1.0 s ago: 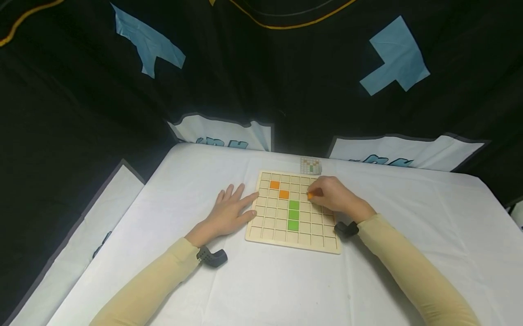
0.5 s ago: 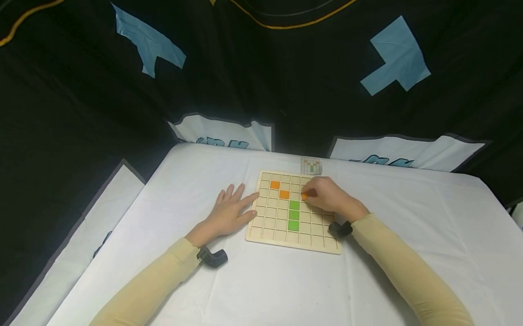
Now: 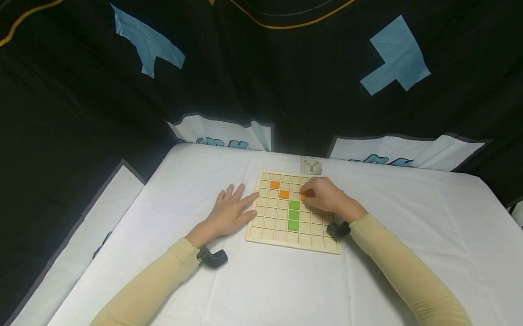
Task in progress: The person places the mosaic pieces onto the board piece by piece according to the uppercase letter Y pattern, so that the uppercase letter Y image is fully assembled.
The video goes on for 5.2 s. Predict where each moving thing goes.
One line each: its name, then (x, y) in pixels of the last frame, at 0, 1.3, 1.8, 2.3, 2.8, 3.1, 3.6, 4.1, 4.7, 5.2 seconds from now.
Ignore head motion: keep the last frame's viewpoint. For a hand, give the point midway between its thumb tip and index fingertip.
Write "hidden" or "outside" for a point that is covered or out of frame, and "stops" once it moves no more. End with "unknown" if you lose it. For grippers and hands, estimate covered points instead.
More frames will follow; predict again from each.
right hand: (293, 196) (293, 196) (295, 194) (304, 188) (320, 186) (327, 189) (329, 193) stops

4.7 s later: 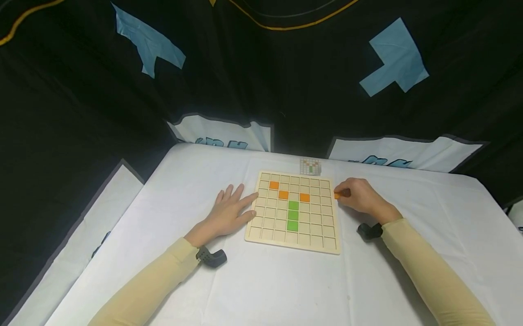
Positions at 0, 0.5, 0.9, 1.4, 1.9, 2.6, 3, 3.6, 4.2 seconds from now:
orange square mosaic tile: (337, 195) (338, 194) (337, 194) (333, 192) (325, 191) (315, 190) stops
right hand: (327, 195) (328, 195) (327, 194) (323, 193) (314, 190) (304, 190) (303, 190) (303, 190) (311, 191)

